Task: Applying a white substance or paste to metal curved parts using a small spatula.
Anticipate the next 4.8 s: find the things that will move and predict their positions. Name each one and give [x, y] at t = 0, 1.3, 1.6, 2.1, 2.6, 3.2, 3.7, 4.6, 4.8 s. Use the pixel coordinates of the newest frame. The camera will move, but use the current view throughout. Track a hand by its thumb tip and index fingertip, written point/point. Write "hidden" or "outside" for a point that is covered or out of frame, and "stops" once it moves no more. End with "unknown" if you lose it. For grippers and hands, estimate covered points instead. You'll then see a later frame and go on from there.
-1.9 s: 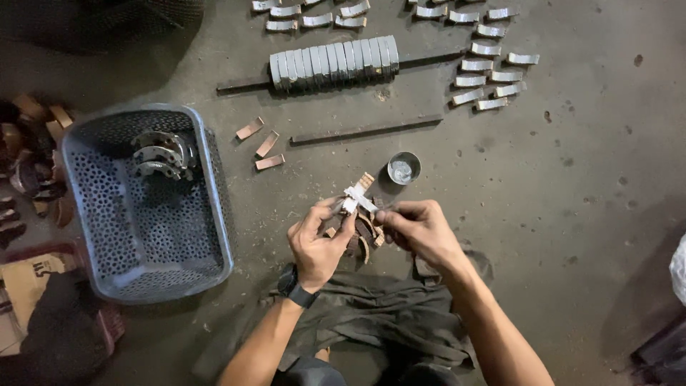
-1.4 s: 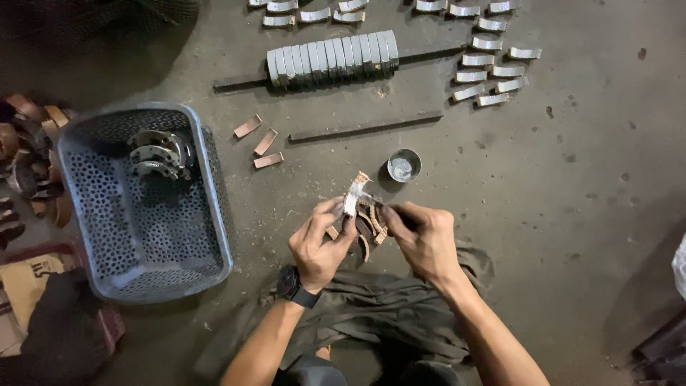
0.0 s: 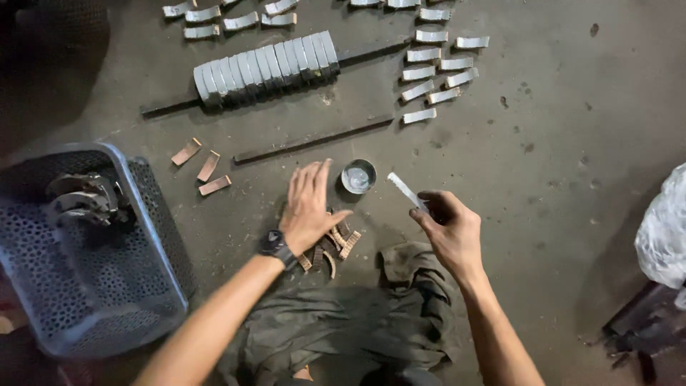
small metal spatula: [407, 192] [384, 218] [379, 202] [381, 202] [381, 213] [360, 247] [336, 233] [384, 199] [308, 228]
small metal paste cup: [358, 177] [366, 208] [349, 196] stops
curved brake lining piece: hidden [286, 233] [286, 233] [286, 233] [276, 253] [298, 250] [290, 249] [315, 259] [312, 284]
left hand: [352, 209]/[328, 161] [364, 228]/[348, 176] [358, 213]/[337, 166] [284, 235]/[276, 220] [275, 263]/[270, 256] [304, 265]/[279, 269] [304, 265]/[275, 275] [300, 252]/[298, 232] [306, 255]/[322, 231]
right hand: [416, 210]/[424, 196] [398, 227]/[395, 228] [391, 213]/[395, 205] [394, 212]/[400, 208] [388, 225]/[396, 220] [369, 274]/[368, 261] [353, 246]/[354, 244] [386, 231]/[382, 222] [336, 252]/[330, 238]

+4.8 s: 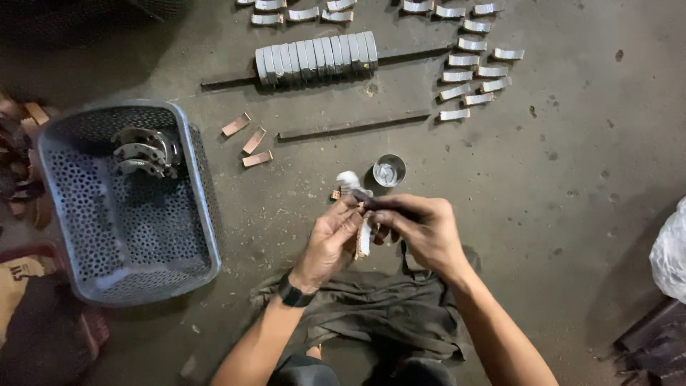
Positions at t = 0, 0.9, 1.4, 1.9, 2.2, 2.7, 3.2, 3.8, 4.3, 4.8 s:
small metal spatula: [359, 191] [377, 205] [387, 200] [509, 169] [501, 164] [423, 184] [392, 197] [384, 195] [382, 193] [356, 194]
curved brake lining piece: [363, 236] [352, 201] [368, 204] [428, 131] [452, 120] [449, 133] stops
curved brake lining piece: [352, 198] [352, 198] [352, 198] [352, 198] [352, 198] [352, 198] [317, 194] [343, 194] [353, 204] [359, 238]
left hand: [354, 216]/[368, 198] [351, 223]/[331, 222] [364, 228]/[348, 227] [403, 147]/[397, 140] [428, 134]/[423, 129] [328, 204]/[329, 188] [312, 209]/[303, 206] [344, 222]/[324, 221] [353, 229]/[336, 224] [354, 218]/[365, 204]
right hand: [382, 214]/[377, 202] [395, 218]/[390, 222] [402, 213]/[402, 209] [508, 186]/[510, 179] [500, 182]/[503, 175] [430, 197]/[435, 189] [401, 213]/[395, 214] [394, 209]/[392, 213] [398, 205]/[398, 202] [377, 215]/[372, 204]

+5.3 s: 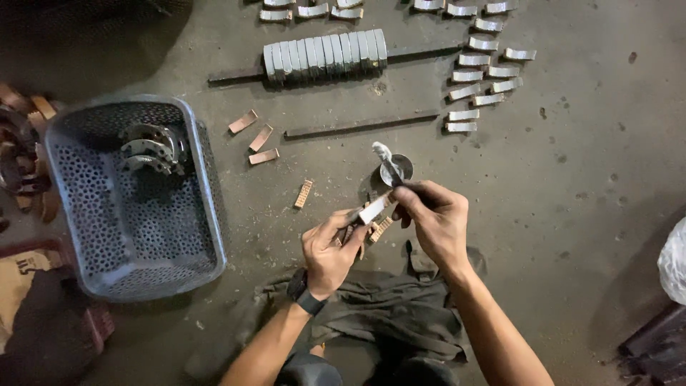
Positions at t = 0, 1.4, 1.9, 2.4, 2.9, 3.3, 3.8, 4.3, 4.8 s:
small metal spatula: [390, 168] [510, 170] [547, 170] [427, 179] [391, 196] [362, 210] [365, 206] [416, 169] [370, 177]
curved brake lining piece: [374, 209] [401, 156] [480, 113] [489, 116] stops
curved brake lining piece: [332, 235] [332, 235] [332, 235] [332, 235] [329, 216] [347, 195] [347, 192] [354, 197] [364, 223]
left hand: [364, 227]/[356, 212] [384, 174]/[375, 159] [460, 120]/[458, 108] [324, 207]/[315, 195] [322, 234]/[316, 222] [342, 219]/[328, 214] [345, 216]/[330, 215] [339, 216]/[334, 201] [354, 218]/[361, 202]
right hand: [402, 190]/[397, 187] [512, 188]/[502, 187] [543, 185]/[536, 184] [439, 195]/[442, 187] [402, 213]/[400, 215] [378, 224]/[375, 236] [381, 217]/[383, 217] [425, 188]/[419, 192] [380, 204]/[379, 197]

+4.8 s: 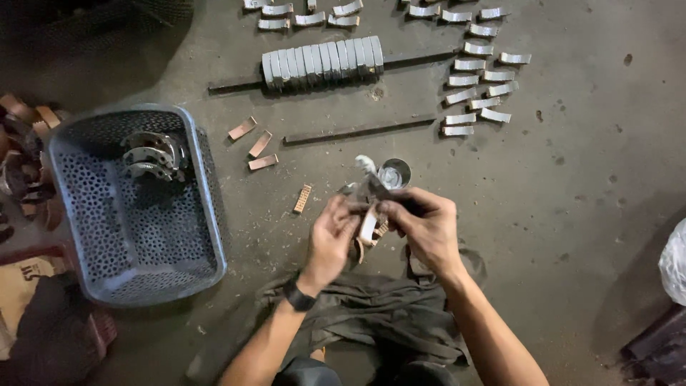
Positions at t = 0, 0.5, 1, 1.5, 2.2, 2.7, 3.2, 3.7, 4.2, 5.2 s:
small metal spatula: [374, 179] [376, 203] [372, 211] [446, 171] [510, 166] [438, 187] [374, 206] [381, 189] [393, 172] [393, 192]
curved brake lining piece: [369, 224] [352, 204] [354, 196] [369, 196] [445, 147] stops
curved brake lining piece: [302, 198] [302, 198] [302, 198] [302, 198] [302, 198] [302, 198] [345, 193] [344, 185] [352, 189] [349, 223]
left hand: [359, 220]/[366, 204] [352, 223]/[334, 219] [351, 218]/[332, 217] [358, 214]/[345, 204] [408, 155]/[403, 141] [303, 212]/[283, 197] [339, 214]/[325, 211] [344, 210]/[327, 211] [346, 214]/[329, 214] [341, 211]/[351, 202]
right hand: [385, 206]/[383, 198] [391, 216]/[386, 225] [391, 222]/[392, 219] [457, 188]/[452, 190] [512, 182]/[504, 182] [448, 205]/[442, 205] [390, 222]/[384, 230] [392, 205]/[391, 204] [405, 187]/[401, 193] [398, 212]/[396, 212]

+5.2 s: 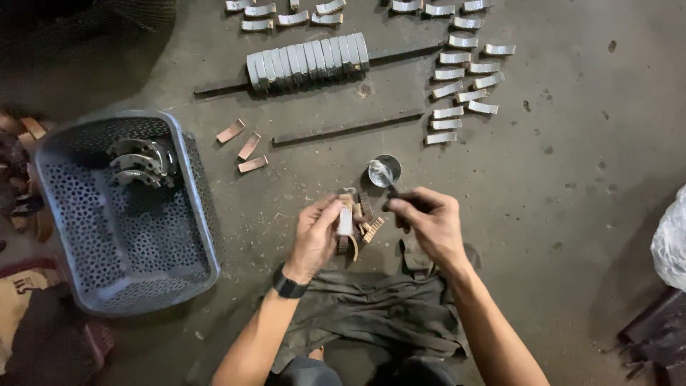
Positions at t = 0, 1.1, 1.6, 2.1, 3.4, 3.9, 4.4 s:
small metal spatula: [388, 184] [358, 207] [369, 202] [464, 170] [496, 165] [418, 184] [375, 195]
curved brake lining piece: [345, 217] [350, 195] [349, 195] [351, 196] [476, 118] stops
curved brake lining piece: [354, 217] [354, 217] [354, 217] [354, 217] [354, 217] [354, 217] [318, 194]
left hand: [337, 204]/[347, 195] [346, 215]/[326, 216] [347, 216]/[329, 217] [344, 212]/[336, 201] [374, 131]/[358, 141] [343, 216]/[341, 208] [317, 198]/[312, 193]
right hand: [393, 203]/[391, 204] [375, 218]/[372, 227] [384, 213]/[383, 211] [468, 189]/[459, 191] [499, 183]/[491, 182] [433, 203]/[430, 202] [388, 207]/[394, 197]

